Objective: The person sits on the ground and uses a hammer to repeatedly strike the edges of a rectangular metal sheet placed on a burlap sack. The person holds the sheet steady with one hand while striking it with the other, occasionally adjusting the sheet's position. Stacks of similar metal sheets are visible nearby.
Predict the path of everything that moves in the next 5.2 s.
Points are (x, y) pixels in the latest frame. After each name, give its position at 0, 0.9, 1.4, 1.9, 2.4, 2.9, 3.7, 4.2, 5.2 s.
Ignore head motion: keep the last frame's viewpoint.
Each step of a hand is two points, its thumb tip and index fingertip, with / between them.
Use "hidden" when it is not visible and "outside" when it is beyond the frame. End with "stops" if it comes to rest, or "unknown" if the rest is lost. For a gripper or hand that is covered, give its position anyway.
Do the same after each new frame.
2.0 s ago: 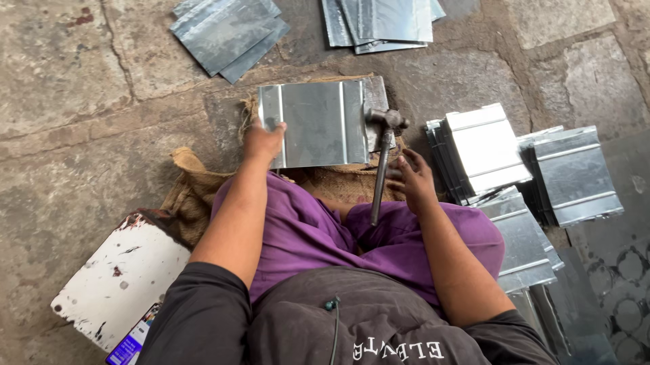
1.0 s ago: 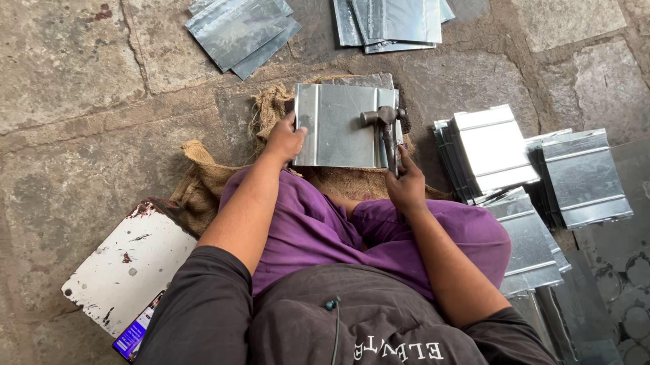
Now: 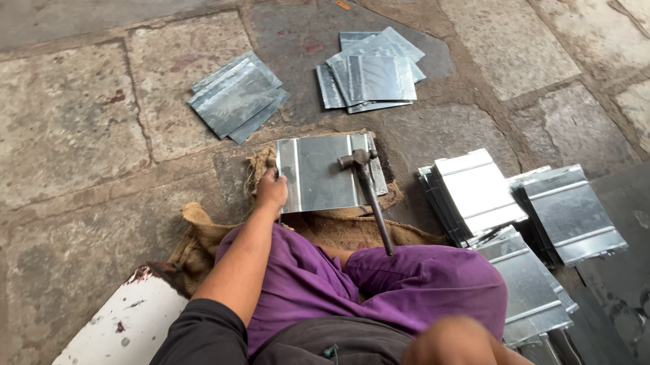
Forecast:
ribbed rectangular metal sheet: (322, 173) (314, 171) (315, 173) (314, 173) (308, 170) (311, 168) stops
hammer: (370, 190) (370, 190) (370, 190) (370, 190) (370, 190) (359, 180) (358, 193) (571, 237) (384, 164)
left hand: (283, 176)/(280, 169) (276, 176)/(275, 170) (276, 177)/(274, 171) (275, 177)/(276, 173) (278, 167)/(274, 173) (287, 166)/(275, 167) (285, 161)/(274, 163) stops
right hand: (386, 280)/(379, 278) (388, 274)/(381, 271) (339, 234)/(339, 233) (336, 227)/(336, 226) (379, 256)/(368, 257) (369, 220)/(379, 208) (364, 226)/(366, 223) (459, 181)/(463, 179) (389, 193)/(395, 186)

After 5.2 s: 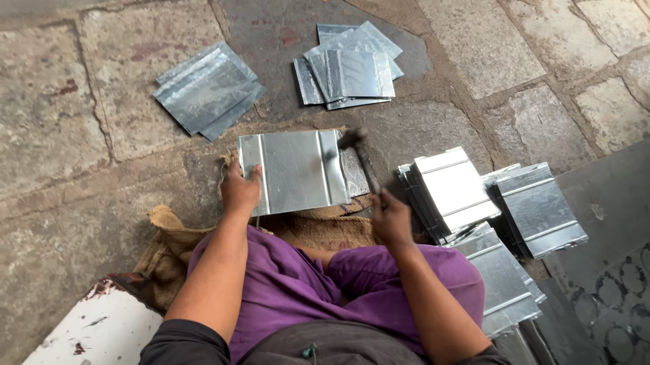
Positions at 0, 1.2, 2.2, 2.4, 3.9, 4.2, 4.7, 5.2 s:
ribbed rectangular metal sheet: (292, 171) (287, 168) (282, 165) (281, 165) (289, 169) (292, 167) (289, 152) (299, 168)
hammer: (367, 167) (387, 184) (506, 135) (463, 198) (382, 155) (366, 163) (380, 181) (416, 163)
left hand: (260, 166)/(247, 165) (254, 162)/(242, 166) (238, 159)/(235, 165) (236, 159)/(233, 167) (245, 162)/(243, 167) (247, 162)/(248, 170) (248, 155)/(248, 159) (243, 175)/(219, 175)
right hand: (371, 196)/(377, 189) (386, 203)/(383, 198) (466, 190)/(468, 170) (420, 218)/(421, 208) (385, 191)/(384, 187) (373, 188)/(375, 182) (371, 195)/(376, 206) (398, 195)/(398, 196)

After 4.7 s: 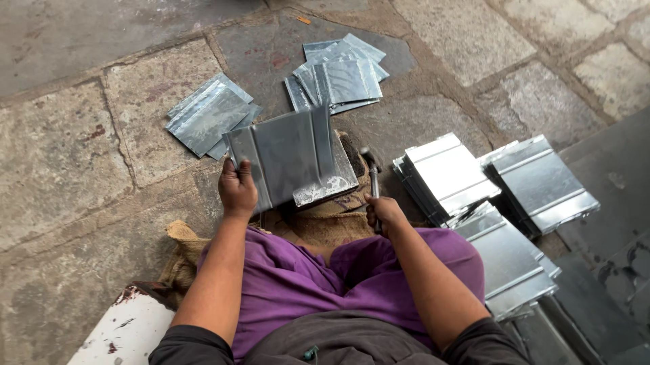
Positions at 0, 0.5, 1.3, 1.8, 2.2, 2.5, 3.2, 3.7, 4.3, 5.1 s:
ribbed rectangular metal sheet: (282, 157) (297, 175) (290, 168) stops
hammer: (374, 180) (399, 157) (385, 156) (363, 170) (432, 151) (364, 175) (368, 152) (353, 174) (354, 176) (370, 146)
left hand: (246, 161)/(248, 165) (246, 183)/(228, 185) (258, 161)/(244, 168) (261, 158)/(255, 165) (257, 157)/(255, 165) (259, 157)/(248, 158) (259, 158)/(257, 168) (259, 155)/(253, 171) (258, 155)/(252, 157) (257, 155)/(253, 168)
right hand: (367, 195)/(372, 205) (386, 189)/(387, 191) (383, 187)/(383, 178) (362, 187)/(364, 172) (402, 172)/(400, 163) (368, 193)/(369, 184) (369, 174)/(370, 161) (357, 190)/(361, 180) (356, 191)/(361, 179) (370, 172)/(376, 156)

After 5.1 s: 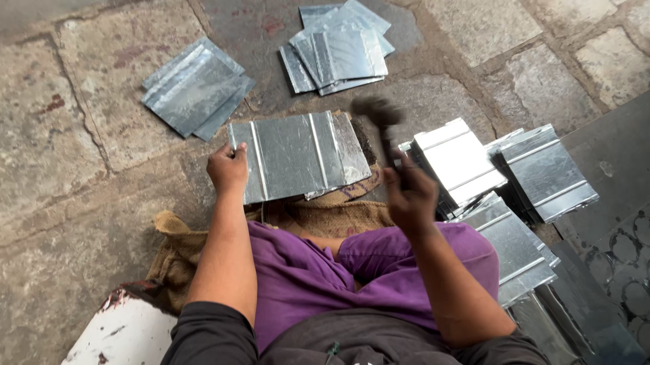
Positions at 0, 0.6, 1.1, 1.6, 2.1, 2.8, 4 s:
hammer: (387, 140) (428, 121) (368, 155) (354, 170) (433, 166) (396, 162) (445, 167)
left hand: (243, 143)/(239, 158) (242, 143)/(239, 149) (242, 147)/(229, 144) (243, 148)/(235, 151) (244, 148)/(231, 147) (244, 149)/(237, 150) (244, 151)/(242, 154)
right hand: (388, 170)/(394, 152) (422, 159)/(417, 151) (371, 176)/(374, 163) (363, 184)/(364, 173) (412, 181)/(413, 166) (384, 182)/(381, 175) (423, 186)/(408, 176)

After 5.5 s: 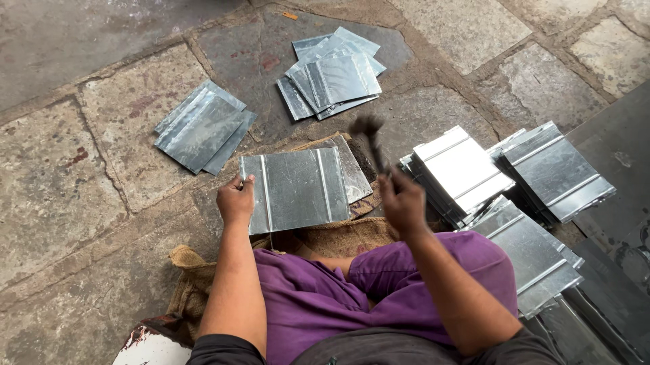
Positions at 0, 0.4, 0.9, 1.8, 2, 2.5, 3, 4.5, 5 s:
hammer: (377, 152) (369, 171) (410, 152) (368, 160) (360, 167) (366, 167) (371, 177) (366, 160) (513, 148)
left hand: (252, 176)/(244, 174) (250, 177)/(244, 177) (252, 178)/(248, 179) (253, 177)/(250, 176) (255, 180)/(252, 178) (257, 177)/(253, 188) (254, 173)/(247, 186) (283, 181)/(250, 159) (281, 180)/(247, 156)
right hand: (384, 179)/(383, 172) (377, 188)/(375, 177) (404, 176)/(395, 165) (377, 179)/(377, 170) (367, 182)/(368, 177) (372, 183)/(377, 176) (375, 191)/(379, 189) (374, 176)/(374, 174) (458, 178)/(456, 154)

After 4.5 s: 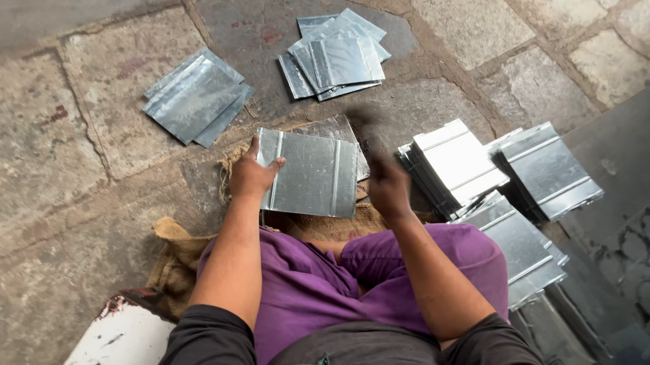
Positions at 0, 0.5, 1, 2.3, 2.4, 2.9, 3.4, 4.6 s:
hammer: (374, 145) (532, 135) (472, 80) (453, 91) (579, 96) (403, 113) (365, 161) (381, 159)
left hand: (287, 160)/(254, 134) (285, 158)/(252, 132) (280, 157)/(250, 130) (282, 158)/(249, 140) (282, 156)/(247, 139) (281, 154)/(245, 137) (279, 157)/(245, 144) (277, 152)/(243, 149)
right hand: (380, 161)/(380, 160) (474, 161)/(473, 138) (464, 133)/(472, 108) (452, 140)/(443, 141) (522, 146)/(510, 136) (413, 145)/(408, 147) (372, 181)/(372, 170) (382, 175)/(376, 175)

